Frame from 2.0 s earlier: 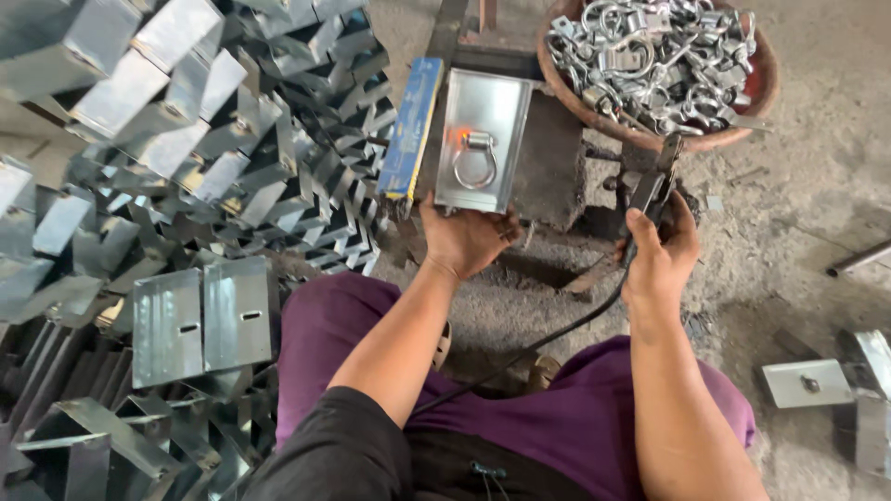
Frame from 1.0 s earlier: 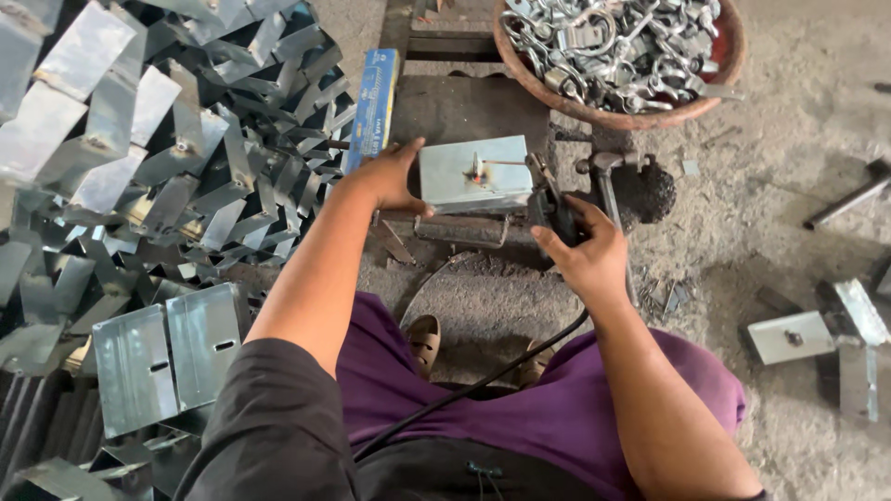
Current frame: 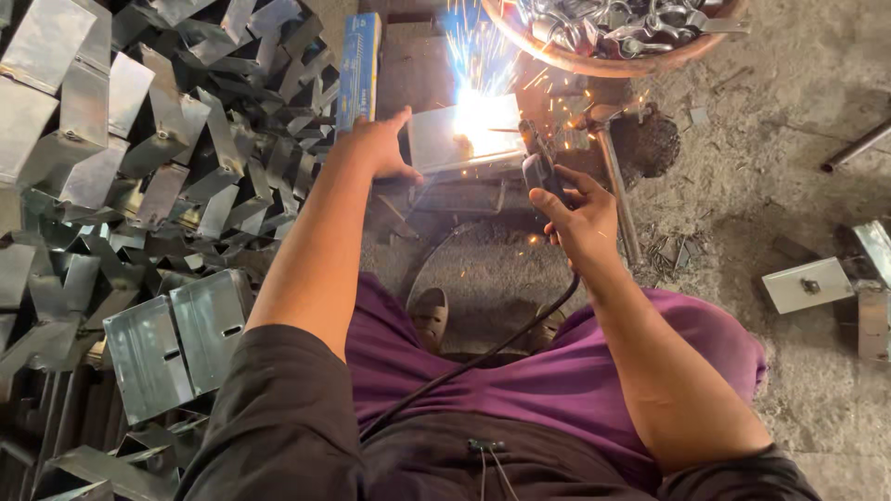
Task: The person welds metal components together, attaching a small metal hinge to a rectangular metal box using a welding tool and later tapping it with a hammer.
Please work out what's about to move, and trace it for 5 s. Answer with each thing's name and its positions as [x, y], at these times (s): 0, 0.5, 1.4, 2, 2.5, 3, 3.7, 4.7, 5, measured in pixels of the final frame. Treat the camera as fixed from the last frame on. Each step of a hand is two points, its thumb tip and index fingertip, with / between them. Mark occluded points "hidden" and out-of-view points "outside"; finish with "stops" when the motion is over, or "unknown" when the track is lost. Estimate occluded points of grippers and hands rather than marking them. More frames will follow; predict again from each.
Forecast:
black welding electrode holder: [540, 167] [534, 172] [529, 180] [437, 222] [423, 211] [425, 205] [419, 206] [428, 204] [428, 207]
left hand: [416, 189]/[405, 106] [417, 192]/[405, 110] [419, 198]/[403, 114] [330, 144]/[317, 138] [316, 149]/[306, 140] [314, 151]/[301, 143] [320, 155]/[309, 147] stops
right hand: [534, 193]/[550, 169] [527, 198]/[547, 172] [524, 201]/[547, 175] [451, 251]/[449, 222] [432, 235]/[429, 205] [435, 234]/[434, 204] [432, 237]/[430, 210] [440, 234]/[438, 206] [439, 234]/[437, 206]

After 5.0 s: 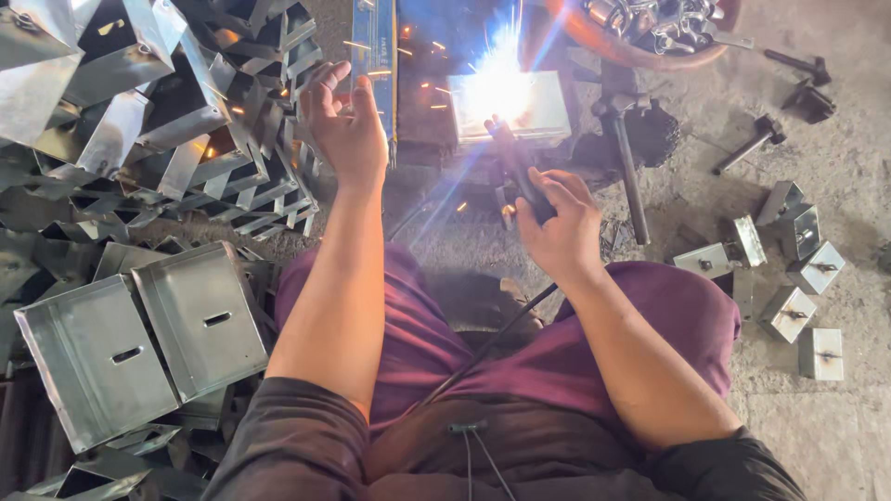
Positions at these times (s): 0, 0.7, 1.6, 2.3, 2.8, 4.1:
metal box with ring hinge attached: [508, 109] [508, 109] [508, 109] [500, 106] [606, 179] hidden
black welding electrode holder: [518, 170] [522, 179] [540, 182] [770, 336] [694, 359] hidden
left hand: [362, 84]/[346, 68] [360, 83]/[344, 69] [360, 79]/[343, 60] [468, 152]/[478, 52] [670, 216]/[711, 150] [128, 354]/[47, 383]
right hand: [524, 201]/[533, 171] [528, 213]/[537, 185] [539, 203]/[549, 180] [773, 330]/[755, 326] [686, 335]/[674, 360] [599, 151]/[587, 170]

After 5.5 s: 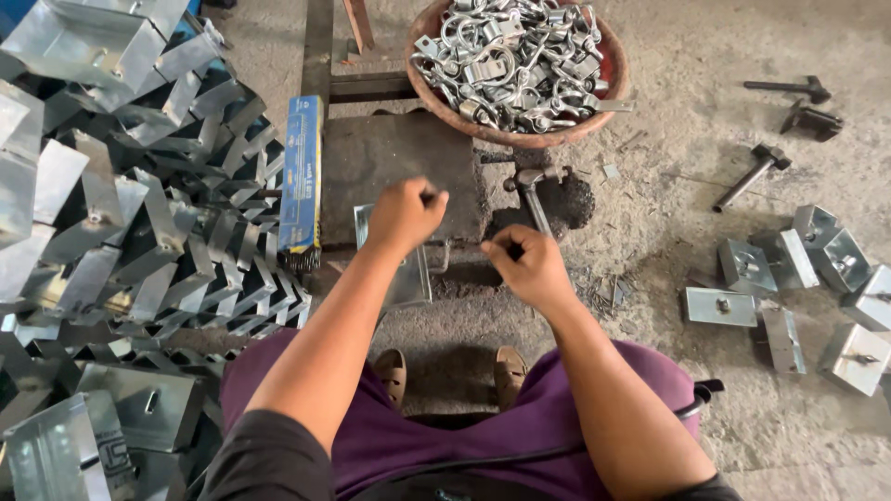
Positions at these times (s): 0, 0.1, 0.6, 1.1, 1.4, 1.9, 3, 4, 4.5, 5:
black welding electrode holder: [707, 390] [707, 390] [707, 390] [707, 390] [707, 390] [707, 390] [707, 390] [707, 390] [684, 339] [521, 207]
slotted rectangular metal box: [394, 256] [394, 256] [394, 256] [394, 256] [394, 256] [394, 256] [364, 203] [383, 205] stops
metal ring hinge: hidden hidden hidden [502, 119] [454, 235] [393, 234] [358, 164] [385, 192] stops
metal-handled hammer: [535, 209] [535, 209] [535, 209] [535, 209] [535, 209] [532, 204] [517, 202] [515, 229] stops
left hand: [446, 195]/[433, 199] [470, 155]/[456, 153] [548, 78]/[502, 81] [483, 94]/[488, 100] [446, 194]/[455, 202] [391, 207]/[390, 204] [373, 218]/[363, 214] [383, 191]/[375, 188] [378, 187]/[379, 181] [372, 189]/[373, 183]
right hand: [486, 245]/[494, 250] [485, 250]/[493, 249] [487, 245]/[491, 241] [516, 218]/[543, 194] [481, 252]/[479, 236] [539, 237]/[556, 208] [544, 234]/[556, 216] [701, 345]/[729, 365] [707, 337]/[718, 315] [587, 200]/[547, 196]

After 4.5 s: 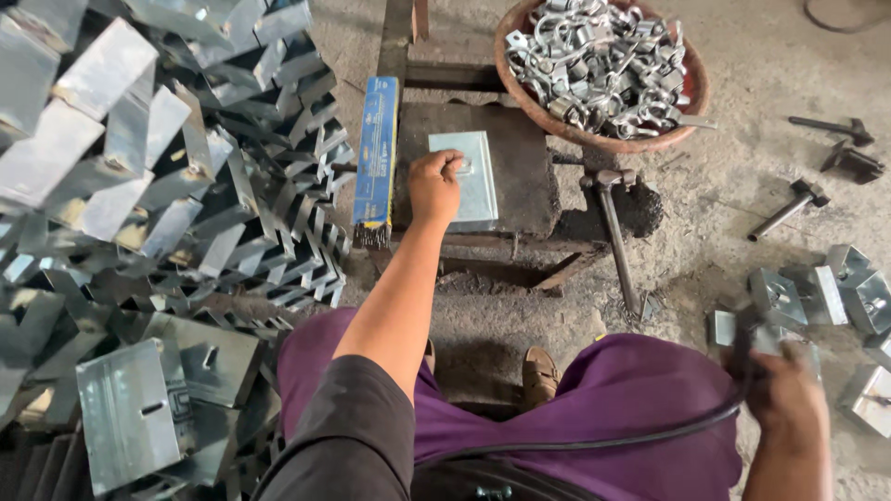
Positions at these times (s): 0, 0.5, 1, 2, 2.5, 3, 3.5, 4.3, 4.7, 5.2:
black welding electrode holder: [748, 348] [648, 193] [536, 195] [508, 203] [509, 203] [509, 203] [528, 194] [558, 204] [595, 211] [600, 207]
slotted rectangular metal box: [464, 177] [459, 176] [449, 176] [446, 177] [448, 174] [447, 174] [447, 178] [443, 184] [444, 177] [474, 188]
metal ring hinge: [461, 167] [459, 162] [456, 163] hidden hidden hidden [454, 170] [443, 173] [445, 196] [477, 172]
left hand: [455, 161]/[458, 155] [448, 162]/[451, 156] [437, 164]/[440, 159] [437, 164]/[439, 157] [440, 160]/[441, 157] [435, 164]/[440, 159] [435, 166]/[436, 162] [480, 228]/[417, 197] [389, 228]/[459, 222] [439, 228]/[416, 159]
right hand: [756, 352]/[767, 332] [679, 199]/[632, 191] [514, 225]/[529, 199] [491, 236]/[514, 205] [492, 235]/[512, 203] [492, 237]/[511, 206] [507, 227]/[530, 200] [548, 216]/[558, 194] [594, 214]/[591, 190] [591, 220]/[590, 198]

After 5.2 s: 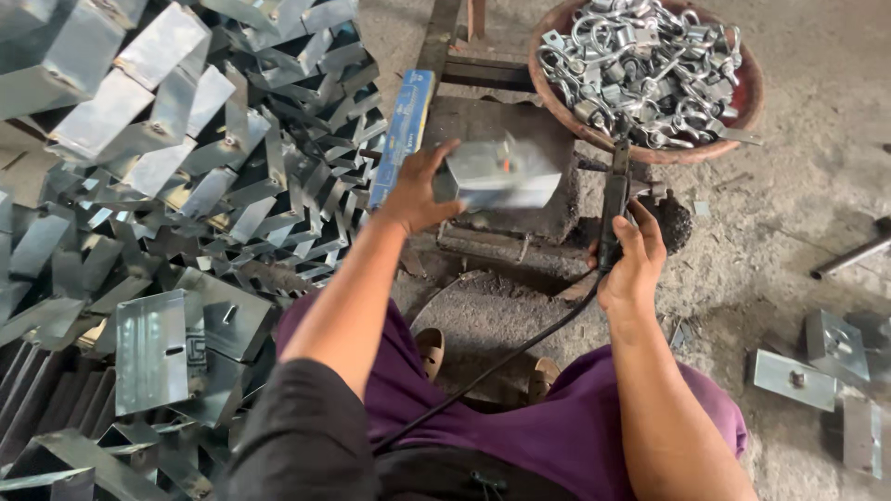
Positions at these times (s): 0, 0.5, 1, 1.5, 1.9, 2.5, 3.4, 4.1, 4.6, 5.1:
black welding electrode holder: [615, 202] [552, 222] [537, 223] [533, 220] [532, 224] [535, 224] [493, 232] [451, 228] [460, 219] [461, 212]
slotted rectangular metal box: [503, 174] [486, 194] [485, 190] [483, 186] [484, 186] [488, 185] [483, 172] stops
metal ring hinge: [504, 157] [496, 187] hidden hidden hidden hidden [471, 171] hidden hidden hidden
left hand: [465, 211]/[453, 142] [433, 227]/[437, 163] [431, 217]/[438, 159] [432, 220]/[436, 156] [431, 219]/[434, 158] [434, 220]/[438, 155] [371, 181]/[365, 176] [355, 172]/[347, 162] stops
right hand: [619, 220]/[624, 199] [542, 244]/[566, 222] [525, 250]/[549, 223] [521, 247]/[543, 223] [520, 250]/[544, 226] [523, 249]/[546, 225] [497, 258]/[511, 210] [450, 246]/[460, 209] [457, 243]/[471, 208] [461, 240]/[476, 205]

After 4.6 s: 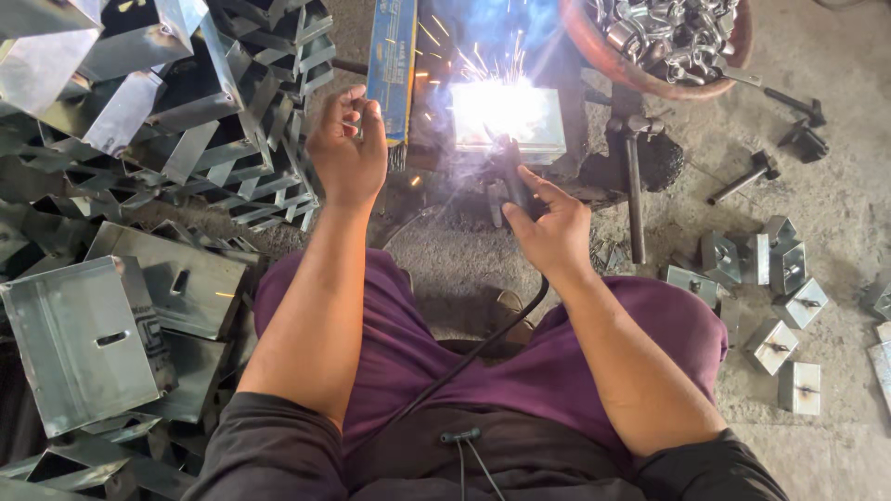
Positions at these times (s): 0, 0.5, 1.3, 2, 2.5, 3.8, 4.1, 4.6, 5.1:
black welding electrode holder: [511, 181] [512, 173] [540, 172] [764, 357] [692, 409] hidden hidden hidden [773, 422]
slotted rectangular metal box: [508, 120] [508, 120] [508, 120] [533, 131] [599, 207] hidden hidden hidden outside
slotted rectangular metal box: [79, 345] [79, 345] [79, 345] [79, 345] [79, 345] [79, 345] [63, 421] [381, 255] [531, 205]
left hand: [373, 104]/[362, 91] [373, 103]/[363, 88] [374, 96]/[360, 75] [483, 177]/[509, 72] [608, 232]/[648, 195] [131, 349]/[37, 360] [125, 381]/[108, 381] [321, 230]/[342, 233] [583, 200]/[552, 203]
right hand: [510, 210]/[523, 168] [514, 205]/[528, 165] [538, 184]/[550, 155] [779, 368]/[755, 348] [701, 390]/[679, 405] [591, 216]/[592, 223] [576, 194]/[577, 197] [624, 227]/[617, 227] [606, 244]/[603, 236]

